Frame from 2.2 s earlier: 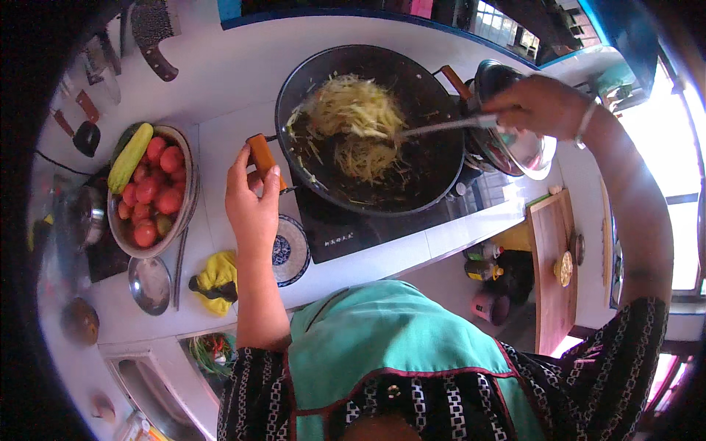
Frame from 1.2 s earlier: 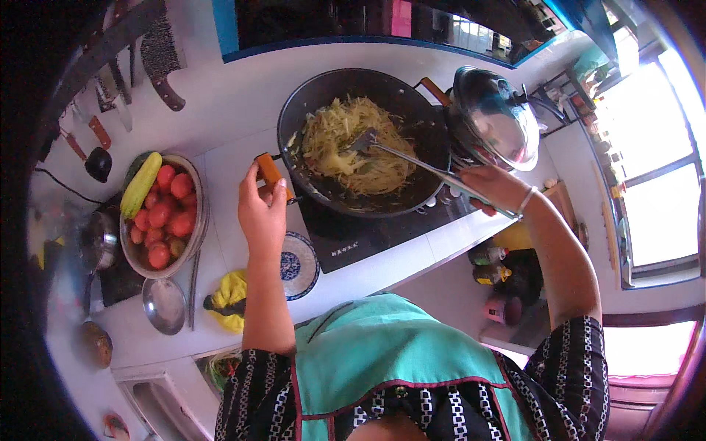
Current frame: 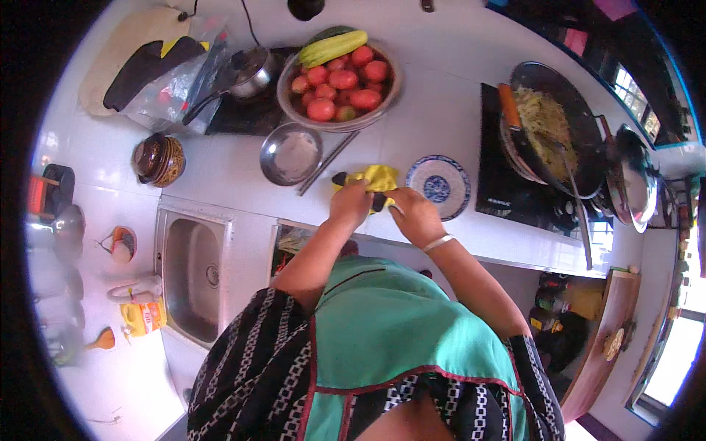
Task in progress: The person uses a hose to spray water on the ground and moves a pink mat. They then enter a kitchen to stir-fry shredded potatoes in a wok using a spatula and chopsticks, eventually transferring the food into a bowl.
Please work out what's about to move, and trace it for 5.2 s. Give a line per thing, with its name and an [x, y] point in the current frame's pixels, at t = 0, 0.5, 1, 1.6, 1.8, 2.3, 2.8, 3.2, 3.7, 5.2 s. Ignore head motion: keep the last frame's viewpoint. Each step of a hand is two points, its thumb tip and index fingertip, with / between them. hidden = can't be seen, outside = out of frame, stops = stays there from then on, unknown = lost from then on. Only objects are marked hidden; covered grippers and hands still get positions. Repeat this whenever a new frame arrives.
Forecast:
pair of dark chopsticks: [329, 162] [342, 174] [344, 186] [647, 185] [634, 180] [580, 112] [597, 126] [615, 167] [634, 173] [479, 165]
yellow and black cloth: [370, 184] [390, 188] stops
left hand: [368, 195]/[364, 183] [312, 213]/[310, 206] [316, 228]/[313, 226] [484, 177]/[481, 159] [531, 154]/[530, 142] [526, 125]/[523, 115] [527, 127]/[524, 117] [547, 143]/[546, 133] [547, 146]/[546, 137] [461, 157]/[469, 162]
right hand: [396, 206]/[391, 196] [329, 194]/[329, 192] [326, 209]/[328, 208] [657, 181]/[649, 171] [651, 181]/[642, 173] [582, 102]/[579, 106] [608, 120]/[603, 120] [630, 172]/[623, 169] [652, 180]/[646, 175] [487, 201]/[473, 189]

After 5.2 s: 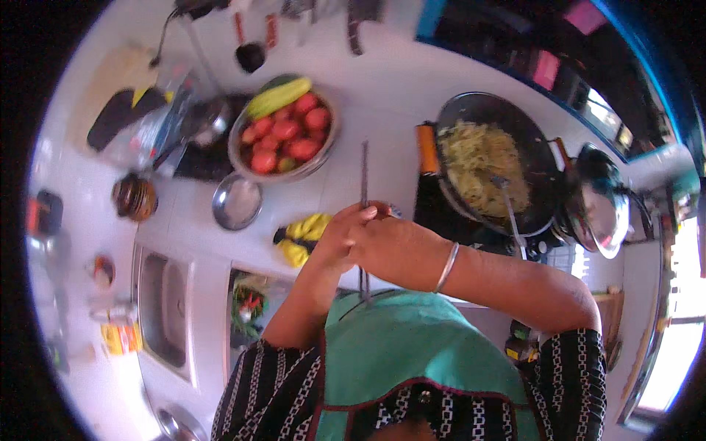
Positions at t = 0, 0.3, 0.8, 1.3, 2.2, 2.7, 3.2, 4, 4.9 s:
metal slotted spatula: [512, 215] [512, 215] [512, 215] [512, 215] [512, 215] [512, 215] [512, 215] [586, 201] [568, 174]
pair of dark chopsticks: [365, 220] [291, 230] [271, 229] stops
blue and white patterned bowl: [392, 209] [392, 209] [392, 209] [392, 209] [392, 209] [392, 209] [392, 209] [348, 184] [373, 180]
left hand: [367, 208]/[381, 210] [286, 243]/[283, 241] [326, 213]/[323, 204] [379, 183]/[377, 176] [394, 152]/[393, 157] [410, 148]/[409, 157] [366, 192]/[357, 183] [294, 190]/[302, 182] [290, 191]/[304, 174]
right hand: [377, 255]/[363, 243] [350, 281]/[336, 265] [570, 243]/[562, 231] [519, 251]/[519, 237] [573, 218]/[565, 215] [586, 223]/[584, 214] [547, 263]/[525, 263] [631, 238]/[626, 214] [612, 163]/[600, 154]

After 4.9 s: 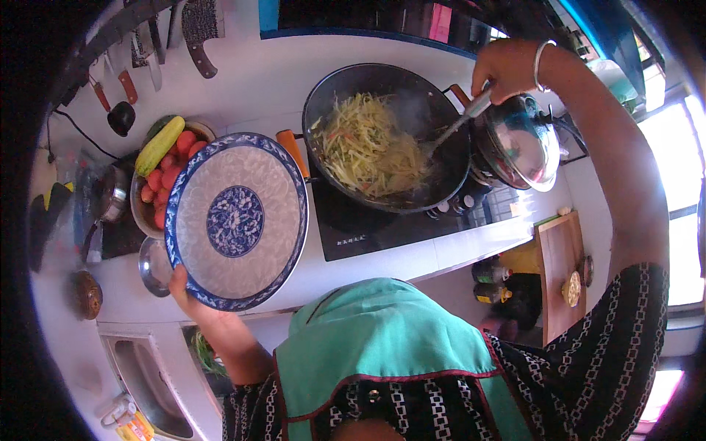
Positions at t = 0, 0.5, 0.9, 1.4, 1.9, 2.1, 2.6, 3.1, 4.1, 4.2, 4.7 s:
metal slotted spatula: [452, 128] [443, 144] [454, 166] [460, 157] [424, 171] [430, 182] [450, 214] [460, 245] [473, 200] [476, 202] [427, 194]
blue and white patterned bowl: [236, 222] [240, 215] [248, 211] [243, 213] [240, 206] [249, 208] [252, 224] [349, 176] [262, 241] [260, 241] [262, 210]
shredded potatoes: [366, 146] [362, 140] [369, 142] [370, 140] [352, 136] [357, 141] [367, 171] [369, 163] [265, 167] [264, 166] [255, 160]
left hand: [171, 266]/[184, 237] [173, 257]/[186, 227] [175, 249]/[191, 222] [173, 257]/[187, 231] [171, 244]/[177, 211] [189, 249]/[176, 209] [222, 232]/[212, 199] [331, 189]/[326, 168] [239, 259]/[229, 225] [237, 260]/[227, 224] [227, 243]/[221, 207]
right hand: [504, 101]/[486, 96] [494, 123]/[478, 118] [507, 136]/[497, 132] [514, 158]/[501, 146] [457, 203]/[448, 181] [464, 217]/[457, 194] [495, 263]/[492, 235] [521, 308]/[516, 284] [510, 235]/[500, 213] [513, 234]/[504, 211] [461, 220]/[453, 200]

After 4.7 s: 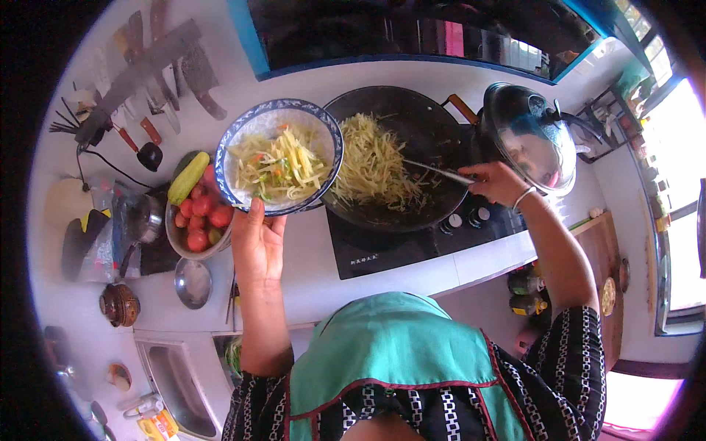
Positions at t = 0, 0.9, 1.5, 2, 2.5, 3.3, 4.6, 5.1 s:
metal slotted spatula: [436, 170] [485, 146] [500, 118] [457, 200] [436, 192] [502, 123] [465, 92] [487, 102]
blue and white patterned bowl: [279, 157] [342, 151] [353, 158] [308, 157] [299, 144] [335, 147] [377, 147] [378, 150]
shredded potatoes: [281, 164] [343, 156] [353, 157] [310, 158] [301, 144] [336, 144] [378, 143] [379, 145]
left hand: [253, 202]/[250, 181] [326, 179]/[322, 168] [332, 190]/[329, 175] [282, 197]/[281, 179] [270, 183]/[265, 165] [316, 176]/[312, 164] [344, 172]/[347, 160] [344, 177]/[347, 165]
right hand: [473, 189]/[462, 173] [560, 197]/[547, 165] [581, 182]/[562, 152] [510, 199]/[494, 188] [479, 219]/[471, 202] [592, 180]/[575, 153] [575, 145]/[549, 114] [589, 151]/[566, 122]

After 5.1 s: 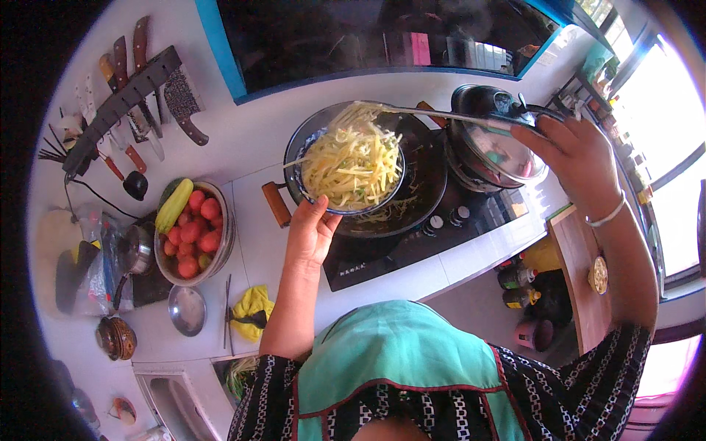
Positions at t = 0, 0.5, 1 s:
metal slotted spatula: [447, 116] [478, 132] [461, 151]
right hand: [548, 149]/[522, 127] [552, 198]/[545, 173] [540, 211]/[533, 181]

